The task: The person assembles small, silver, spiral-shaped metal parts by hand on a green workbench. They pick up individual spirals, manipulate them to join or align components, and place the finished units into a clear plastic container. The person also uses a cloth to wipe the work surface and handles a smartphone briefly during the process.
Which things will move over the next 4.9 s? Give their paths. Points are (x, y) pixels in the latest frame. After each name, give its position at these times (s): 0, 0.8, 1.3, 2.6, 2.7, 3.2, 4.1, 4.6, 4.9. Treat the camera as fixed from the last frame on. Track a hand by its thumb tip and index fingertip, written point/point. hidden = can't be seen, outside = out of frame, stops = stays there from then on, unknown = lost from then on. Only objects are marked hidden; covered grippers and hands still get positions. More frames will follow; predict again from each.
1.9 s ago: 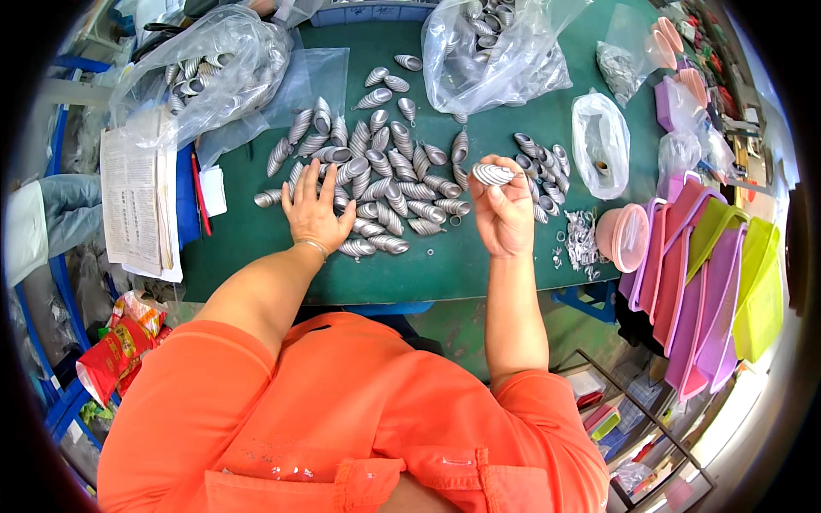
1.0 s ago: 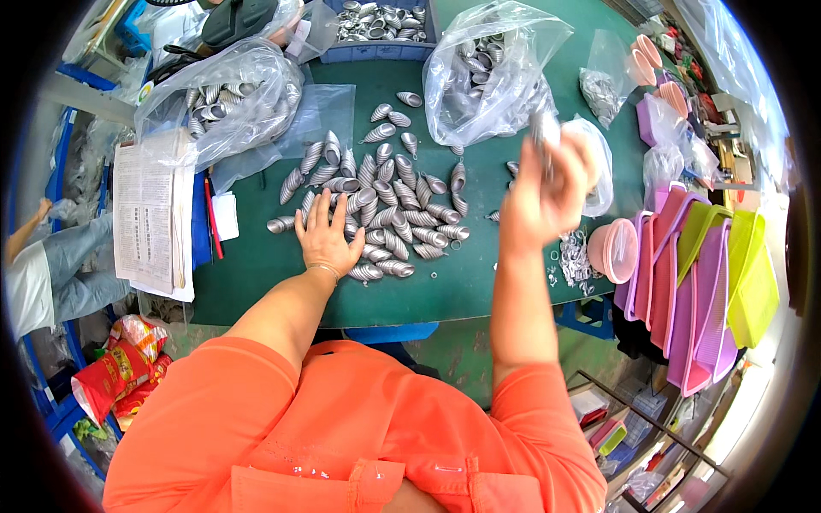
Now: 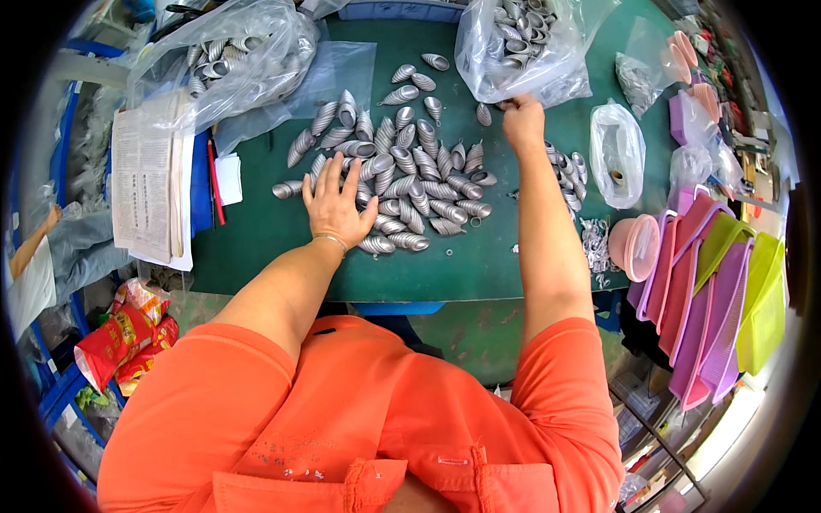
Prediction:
silver spiral metal part: (509, 104) (499, 158) hidden hidden hidden hidden hidden hidden hidden
pile of silver spiral parts: (395, 171) (395, 171) (395, 171) (395, 171) (395, 171) (395, 171) (395, 171) (399, 182) (401, 126)
right hand: (499, 104)/(498, 98) (504, 178)/(521, 137) (552, 39)/(574, 25) (454, 314)/(460, 309) (445, 288)/(453, 278) (432, 258)/(436, 246) (465, 314)/(466, 307) (406, 252)/(397, 211) (413, 175)/(409, 150)

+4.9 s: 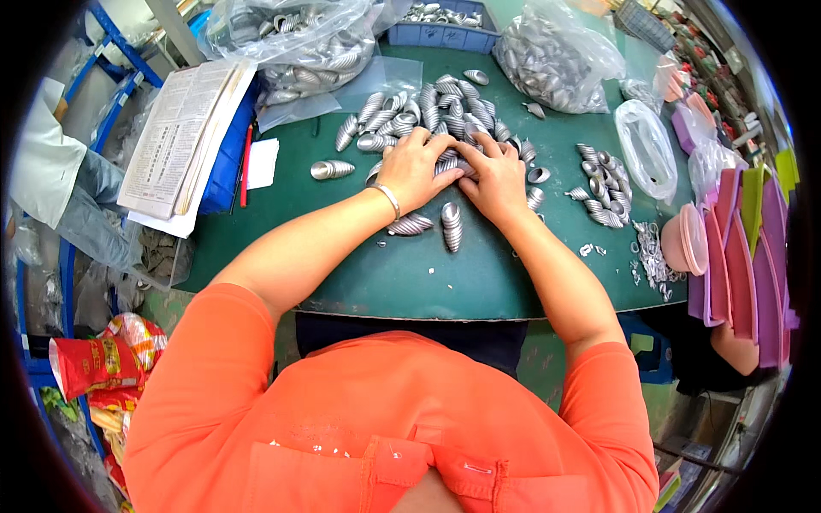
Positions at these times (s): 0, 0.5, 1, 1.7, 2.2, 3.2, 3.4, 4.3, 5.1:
pile of silver spiral parts: (446, 139) (448, 127) (444, 134) (439, 131) (429, 134) (427, 143) (430, 144) (444, 129) (474, 129)
left hand: (454, 173)/(449, 143) (443, 163)/(447, 139) (445, 251)/(453, 204) (426, 181)/(425, 157) (299, 205)/(289, 182) (369, 230)/(371, 192) (390, 229)/(399, 181) (430, 179)/(427, 146) (478, 119)/(474, 89)
right hand: (462, 180)/(459, 148) (466, 159)/(460, 138) (481, 183)/(500, 144) (462, 180)/(473, 160) (493, 166)/(489, 149) (478, 213)/(480, 185) (462, 235)/(466, 205) (448, 187)/(438, 144) (489, 150)/(495, 106)

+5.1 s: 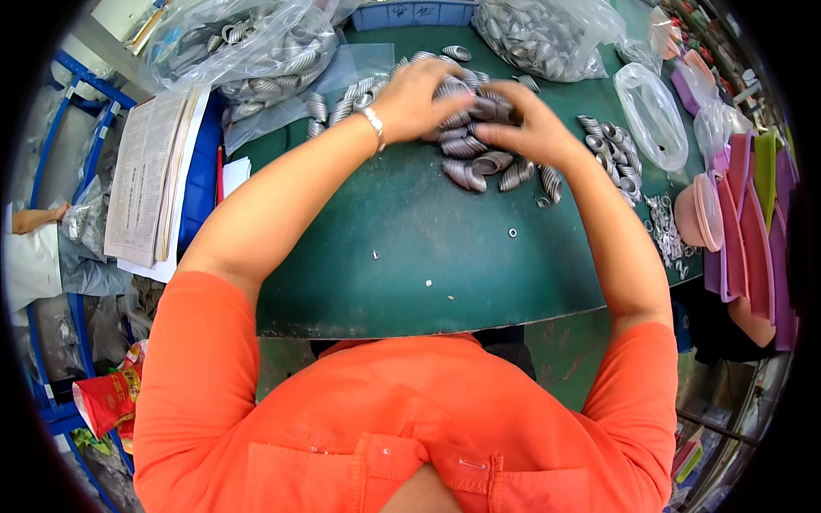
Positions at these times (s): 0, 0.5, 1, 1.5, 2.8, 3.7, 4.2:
pile of silver spiral parts: (462, 113) (465, 105) (458, 109) (458, 109) (406, 107) (458, 88) (486, 96)
clear plastic container: (154, 303) (154, 303) (154, 303) (154, 303) (154, 303) (193, 359) (233, 342)
olive-brown cloth: (151, 299) (151, 299) (151, 299) (151, 299) (151, 299) (195, 356) (237, 342)
small metal ring: (512, 232) (512, 232) (513, 229) (525, 212) hidden hidden hidden
left hand: (465, 102)/(457, 68) (483, 108)/(468, 83) (375, 262)/(375, 249) (398, 225)/(407, 218) (141, 332)/(142, 328) (178, 380)/(182, 369) (182, 363)/(202, 332)
right hand: (481, 136)/(483, 85) (486, 131)/(500, 87) (519, 237)/(519, 224) (528, 218)/(529, 207) (341, 176)/(327, 151) (343, 105)/(348, 81) (468, 74)/(475, 60)

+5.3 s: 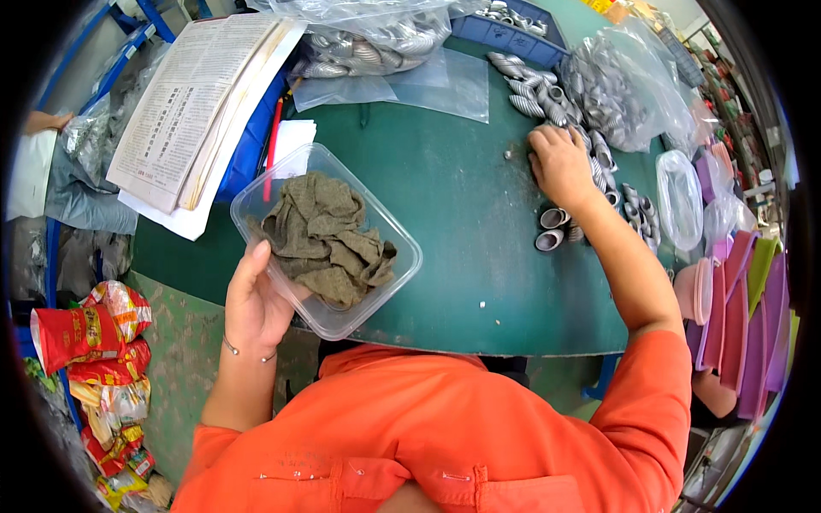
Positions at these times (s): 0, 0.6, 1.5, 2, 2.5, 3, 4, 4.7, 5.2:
pile of silver spiral parts: (564, 141) (583, 163) (596, 162) (580, 151) stops
clear plastic container: (326, 240) (328, 277) (295, 294) (349, 267) (397, 249) (317, 264) (365, 346) (334, 346) (340, 347)
olive-brown cloth: (326, 239) (332, 272) (298, 288) (350, 260) (517, 158) (638, 314) (554, 271) (331, 313) (503, 192)
left hand: (256, 242)/(288, 210) (250, 286)/(287, 254) (232, 306)/(258, 274) (294, 283)/(302, 256) (341, 261)/(352, 251) (251, 275)/(286, 248) (338, 354)/(318, 313) (313, 361)/(288, 326) (315, 358)/(291, 321)
right hand: (536, 157)/(534, 142) (511, 152)/(510, 145) (560, 165)/(557, 148) (372, 277)/(378, 237) (595, 185)/(582, 156) (668, 314)/(659, 295) (572, 257)/(567, 219) (368, 319)/(330, 312) (500, 148)/(495, 119)

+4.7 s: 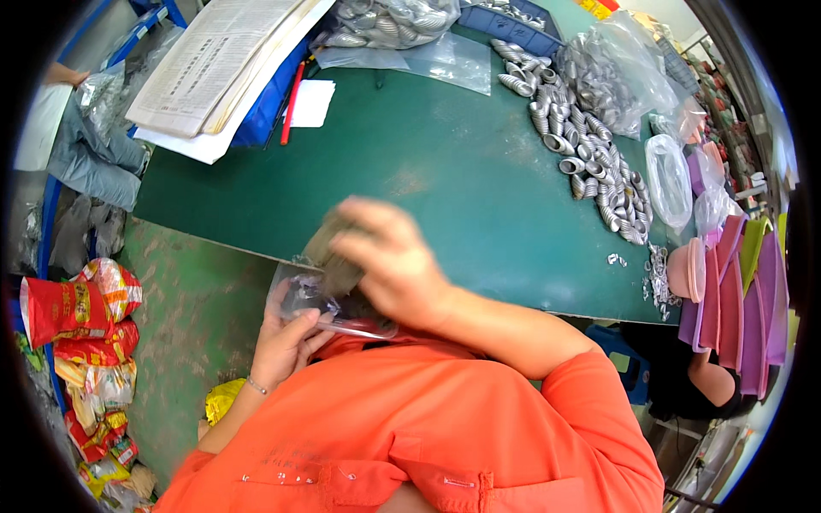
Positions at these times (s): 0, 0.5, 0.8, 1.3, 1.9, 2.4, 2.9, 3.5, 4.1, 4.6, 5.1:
clear plastic container: (333, 303) (340, 304) (339, 303) (339, 302) (340, 301) (344, 313) (358, 300) (301, 286) (254, 269) (301, 293) (317, 290)
olive-brown cloth: (336, 256) (502, 162) (374, 175) (444, 109) (424, 150) (303, 292) (383, 247) (254, 217) (184, 198) (314, 207) (575, 258)
left hand: (312, 312)/(287, 281) (315, 311)/(291, 277) (316, 311)/(291, 278) (315, 309)/(290, 276) (317, 307)/(294, 281) (322, 314)/(297, 279) (342, 317)/(319, 284) (284, 306)/(266, 283) (240, 292)/(231, 278) (275, 301)/(268, 275) (293, 301)/(285, 276)
right hand: (376, 259)/(340, 242) (501, 120)/(497, 94) (406, 175)/(369, 150) (456, 81)/(442, 63) (403, 115)/(386, 96) (326, 271)/(288, 282) (402, 259)/(378, 232) (273, 212)/(250, 195) (189, 204)/(173, 185) (328, 216)/(313, 193) (589, 260)/(595, 244)

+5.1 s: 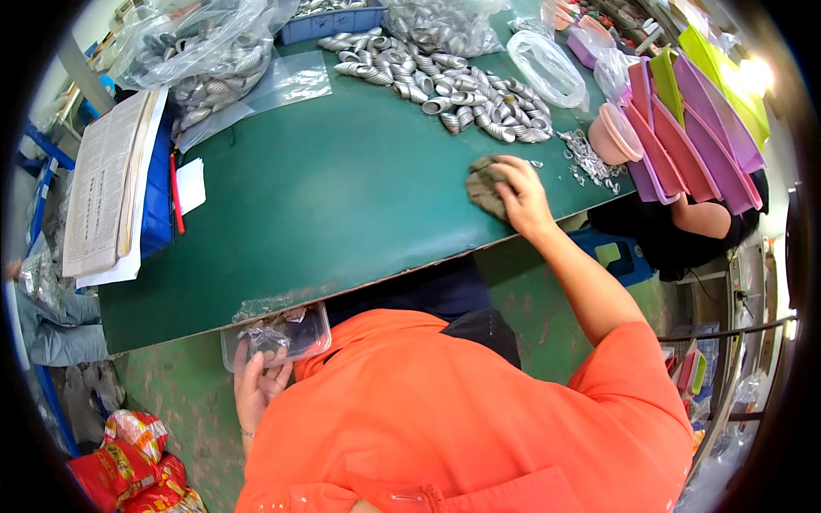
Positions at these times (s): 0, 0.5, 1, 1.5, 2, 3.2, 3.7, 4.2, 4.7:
clear plastic container: (276, 336) (307, 323) (306, 335) (297, 331) (293, 330) (233, 362) (220, 366) (167, 393) (140, 305)
olive-brown cloth: (486, 186) (431, 171) (274, 293) (264, 242) (548, 204) (159, 347) (134, 330) (168, 399) (140, 309)
left hand: (258, 355)/(247, 339) (275, 335)/(274, 321) (276, 346)/(268, 321) (265, 359)/(253, 339) (260, 346)/(254, 329) (222, 397)/(216, 384) (212, 404)/(207, 393) (150, 434)/(153, 409) (110, 359)/(108, 359)
right hand: (502, 180)/(498, 162) (443, 173)/(441, 154) (296, 298)/(281, 288) (278, 245)/(263, 238) (552, 208)/(556, 196) (165, 335)/(139, 329) (145, 329)/(127, 335) (170, 386)/(147, 382) (476, 151)/(474, 136)

